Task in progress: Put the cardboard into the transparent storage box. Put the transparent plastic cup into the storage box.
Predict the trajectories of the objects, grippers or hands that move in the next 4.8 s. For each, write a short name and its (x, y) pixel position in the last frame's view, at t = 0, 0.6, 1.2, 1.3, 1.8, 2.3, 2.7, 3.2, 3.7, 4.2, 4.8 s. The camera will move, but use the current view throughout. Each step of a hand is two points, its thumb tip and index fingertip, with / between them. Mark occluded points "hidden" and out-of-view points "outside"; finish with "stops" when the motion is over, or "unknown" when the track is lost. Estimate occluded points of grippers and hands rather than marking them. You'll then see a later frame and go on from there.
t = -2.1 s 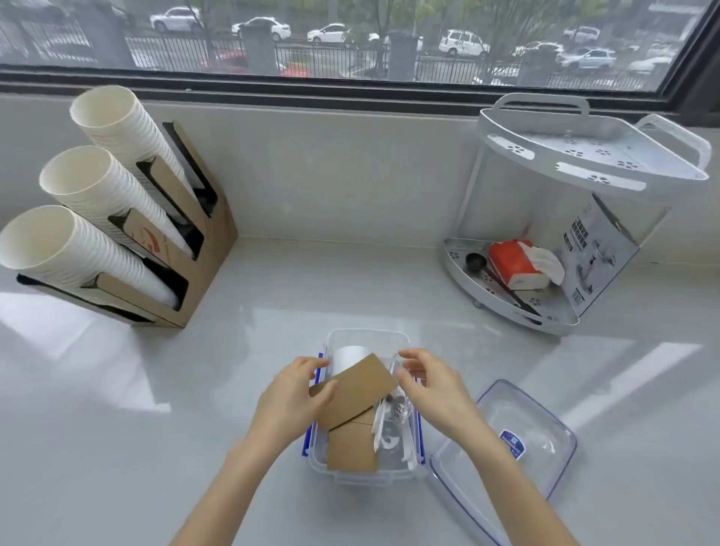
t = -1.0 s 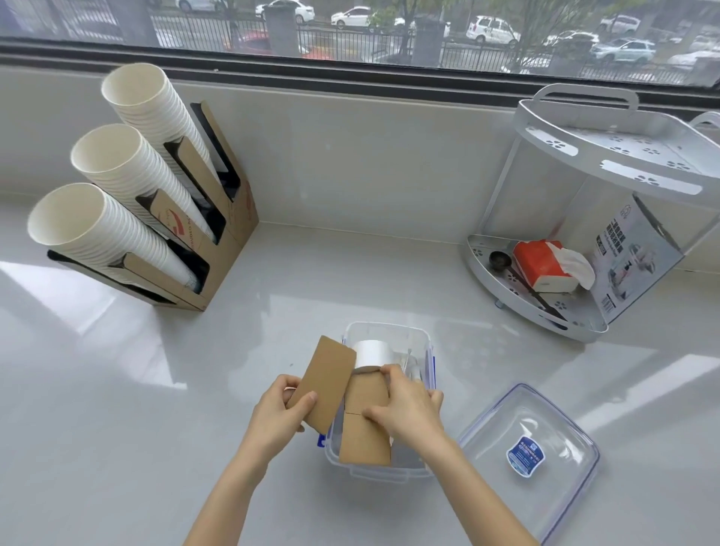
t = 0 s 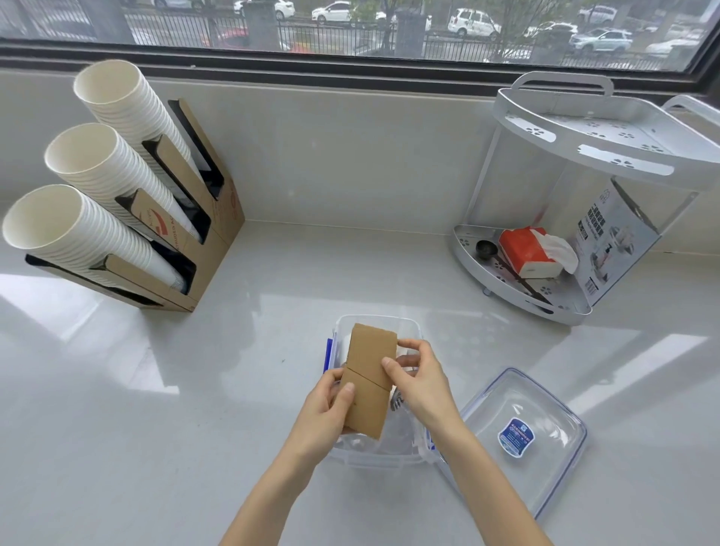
brown cardboard sleeve: (367, 381) (361, 367) (333, 393) (334, 395) (330, 389) (330, 418) stops
brown cardboard sleeve with seam: (369, 379) (358, 368) (338, 394) (338, 395) (334, 390) (333, 418) stops
small transparent plastic cup: (358, 434) (358, 434) (358, 434) (358, 434) (358, 434) (358, 434) (363, 429) (357, 415) (350, 394) (374, 398) (390, 401)
small transparent plastic cup: (396, 432) (396, 432) (396, 432) (396, 432) (396, 432) (396, 432) (399, 421) (404, 407) (416, 391) (392, 430) (405, 427)
left hand: (350, 380)/(361, 374) (322, 368)/(326, 354) (341, 402)/(336, 383) (342, 399)/(333, 382) (333, 399)/(324, 379) (357, 396)/(359, 379) (355, 403)/(362, 392) (345, 388)/(353, 388) (340, 372)/(352, 375) (371, 377)/(384, 373) (410, 417)/(404, 369)
right hand: (383, 354)/(392, 341) (375, 353)/(374, 352) (337, 379)/(343, 376) (335, 381)/(340, 389) (342, 382)/(338, 378) (410, 385)/(402, 378) (398, 414)/(403, 397) (392, 410)/(397, 382) (414, 367)/(412, 333) (379, 385)/(378, 360) (405, 368)/(388, 371)

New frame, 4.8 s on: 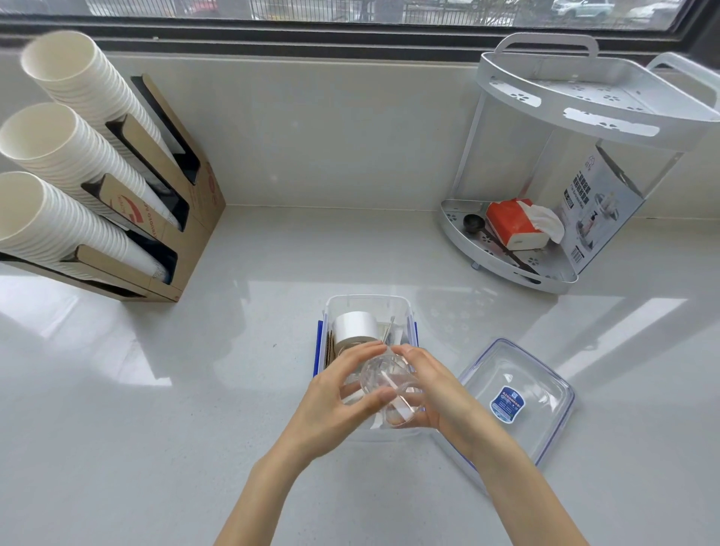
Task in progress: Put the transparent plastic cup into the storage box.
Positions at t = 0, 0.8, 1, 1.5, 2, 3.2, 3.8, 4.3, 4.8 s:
small transparent plastic cup: (384, 377) (313, 362) (307, 363) (314, 361) (324, 361) (321, 365) (328, 365) (321, 353) (309, 352)
small transparent plastic cup: (398, 402) (314, 365) (307, 366) (315, 364) (324, 364) (322, 368) (328, 369) (321, 358) (311, 356)
small transparent plastic cup: (358, 359) (358, 359) (355, 360) (367, 326) (349, 338) (343, 341) (333, 357) (321, 349) (309, 348)
left hand: (404, 392)/(396, 346) (300, 351)/(310, 342) (294, 352)/(304, 344) (302, 347)/(313, 341) (306, 346)/(317, 342) (301, 352)/(324, 345) (320, 351)/(330, 341) (332, 363)/(319, 336) (317, 350)/(306, 336)
right hand: (397, 345)/(380, 349) (379, 343)/(375, 344) (372, 349)/(376, 350) (390, 317)/(381, 321) (359, 331)/(351, 337) (355, 345)/(338, 349) (330, 355)/(332, 361) (367, 328)/(349, 349) (361, 394)/(340, 379)

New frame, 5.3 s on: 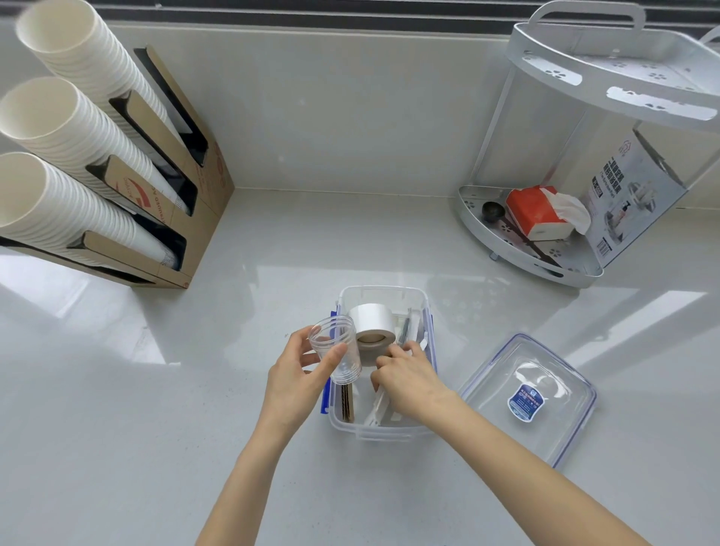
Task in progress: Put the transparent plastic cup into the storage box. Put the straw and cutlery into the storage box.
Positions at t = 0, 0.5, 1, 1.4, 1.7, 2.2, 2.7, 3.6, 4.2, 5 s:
small transparent plastic cup: (338, 351) (373, 354) (380, 381) (376, 390) (371, 392) stops
small transparent plastic cup: (340, 356) (373, 358) (381, 385) (377, 394) (372, 395) stops
small transparent plastic cup: (336, 347) (373, 349) (381, 377) (377, 386) (372, 387) stops
white label roll: (372, 325) (372, 325) (372, 325) (372, 325) (372, 325) (372, 323) (371, 306) (375, 318) (370, 326) (370, 326)
bunch of white wrapped straws: (394, 375) (413, 368) (412, 371) (404, 381) (404, 381) (404, 381) (404, 381) (404, 381) (412, 366) (424, 366)
wrapped black fork and white spoon: (405, 333) (414, 330) (420, 334) (412, 362) (412, 362) (412, 362) (412, 362) (412, 362) (415, 338) (422, 345)
left hand: (340, 340)/(322, 321) (386, 348)/(363, 329) (392, 376)/(368, 350) (380, 375)/(369, 351) (366, 372)/(359, 356) (363, 358)/(355, 332) (361, 328)/(354, 294) (376, 326)/(374, 301) (422, 356)/(396, 350) (430, 357)/(412, 346)
right hand: (392, 378)/(373, 374) (418, 374)/(398, 376) (412, 398)/(387, 354) (387, 389)/(375, 365) (377, 377)/(365, 361) (389, 335)/(383, 309) (390, 305)/(386, 299) (420, 300)/(412, 290) (433, 343)/(431, 334) (433, 342)/(430, 332)

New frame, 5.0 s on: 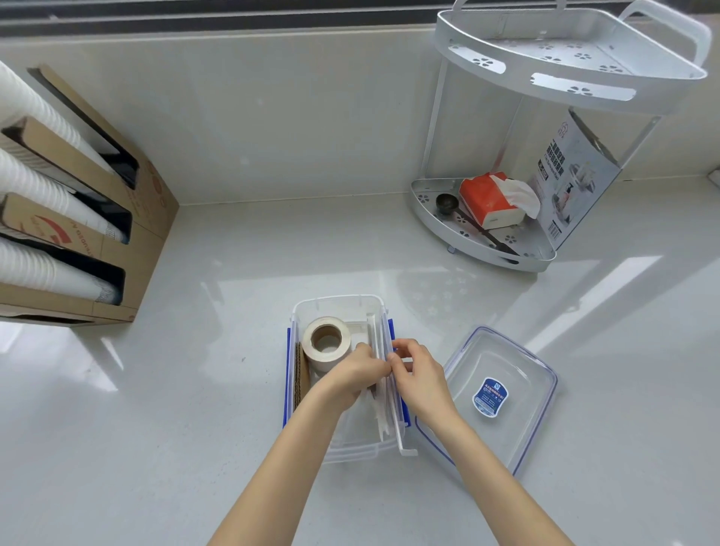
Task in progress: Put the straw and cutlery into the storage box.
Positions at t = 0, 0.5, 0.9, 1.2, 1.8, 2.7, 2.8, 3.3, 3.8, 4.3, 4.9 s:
bunch of white wrapped straws: (382, 377) (383, 377) (375, 371) (363, 359) (359, 378) (346, 370) (348, 372) (370, 359) (376, 364) (332, 374) (377, 345)
wrapped black fork and white spoon: (372, 360) (371, 357) (359, 356) (334, 354) (313, 377) (313, 372) (307, 373) (289, 377) (292, 378) (253, 377) (264, 377)
left hand: (390, 366)/(374, 354) (394, 365)/(387, 343) (383, 366)/(390, 334) (370, 352)/(370, 329) (351, 370)/(355, 346) (346, 362)/(360, 344) (342, 357)/(357, 337) (319, 354)/(326, 341) (304, 340)/(334, 345) (268, 345)/(276, 327) (280, 345)/(288, 328)
right hand: (392, 349)/(389, 339) (392, 348)/(387, 337) (381, 341)/(377, 330) (361, 329)/(368, 321) (348, 343)/(350, 352) (340, 334)/(337, 333) (342, 331)/(336, 335) (374, 315)/(365, 323) (347, 335)/(344, 340) (327, 397)/(328, 392) (355, 312)/(347, 321)

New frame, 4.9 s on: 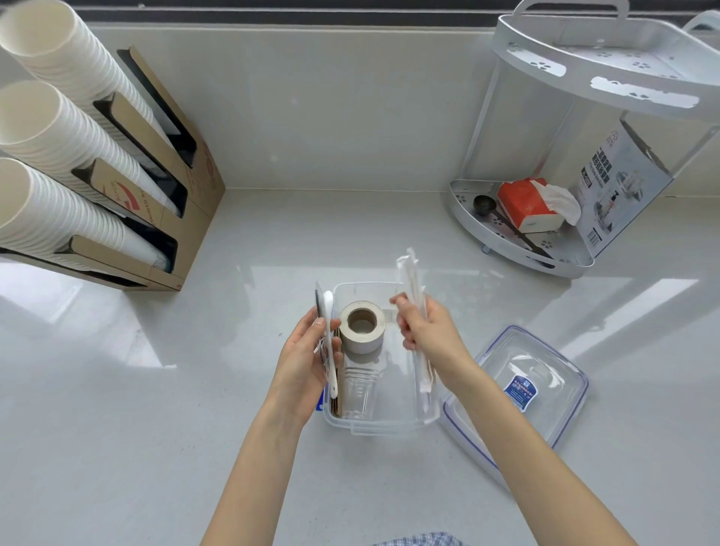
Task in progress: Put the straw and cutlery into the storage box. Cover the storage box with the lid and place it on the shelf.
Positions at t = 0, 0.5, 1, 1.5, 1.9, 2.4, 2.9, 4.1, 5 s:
bunch of white wrapped straws: (419, 326) (405, 360) (397, 362) (399, 368) (397, 366) (401, 360) stops
wrapped black fork and white spoon: (325, 335) (328, 336) (334, 337) (337, 337) (343, 339) (398, 363) (401, 379) (401, 373) (401, 373)
clear lid with blue seal and label: (516, 401) (516, 401) (516, 401) (516, 401) (516, 401) (516, 401) (516, 401) (520, 403) (530, 355)
left hand: (326, 318)/(334, 303) (330, 318)/(337, 302) (335, 320)/(344, 306) (337, 320)/(345, 304) (343, 321)/(349, 304) (407, 348)/(393, 321) (401, 362)/(404, 362) (504, 383)/(476, 355) (481, 351)/(460, 320)
right hand: (398, 295)/(390, 302) (387, 314)/(398, 309) (381, 335)/(394, 356) (403, 335)/(409, 320) (408, 334)/(404, 334) (424, 326)/(406, 323) (416, 347)/(405, 367) (552, 408)/(567, 401) (567, 362)/(580, 338)

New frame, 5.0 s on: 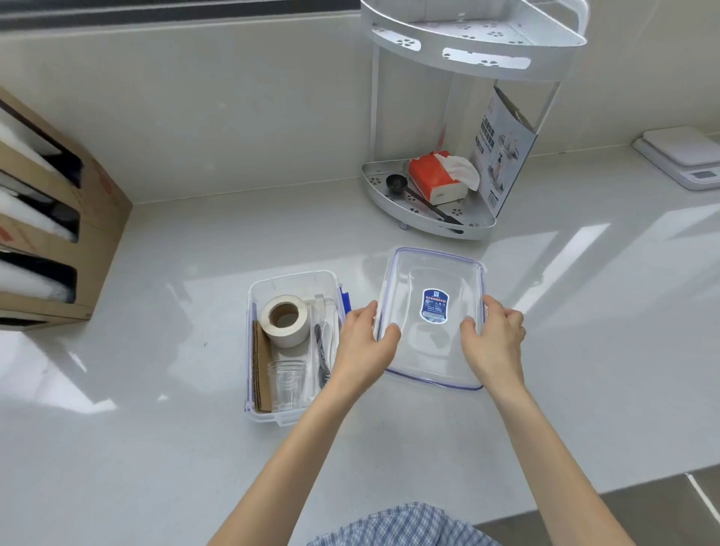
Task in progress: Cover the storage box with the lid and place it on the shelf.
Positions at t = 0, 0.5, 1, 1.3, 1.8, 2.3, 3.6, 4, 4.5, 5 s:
white label roll: (285, 319) (285, 319) (285, 319) (285, 319) (285, 319) (285, 319) (285, 319) (285, 319) (283, 312) (295, 222)
clear lid with blue seal and label: (433, 316) (320, 323) (293, 340) (294, 340) (297, 339) (296, 340) (294, 340) (294, 341) (296, 334) (318, 233)
transparent storage box with blue latches: (298, 348) (298, 348) (298, 348) (298, 348) (298, 348) (298, 348) (298, 350) (298, 350) (300, 343) (323, 248)
left hand: (387, 321)/(370, 296) (274, 342)/(279, 321) (250, 361)/(243, 339) (253, 362)/(243, 343) (255, 362)/(246, 343) (253, 361)/(246, 342) (252, 364)/(246, 341) (256, 363)/(243, 343) (259, 359)/(253, 338) (272, 264)/(266, 245)
right hand: (468, 316)/(479, 292) (366, 324)/(365, 293) (340, 339)/(335, 310) (338, 338)/(343, 309) (335, 340)/(359, 335) (341, 336)/(351, 324) (341, 333)/(348, 323) (338, 335)/(355, 320) (336, 338)/(350, 362) (370, 230)/(386, 261)

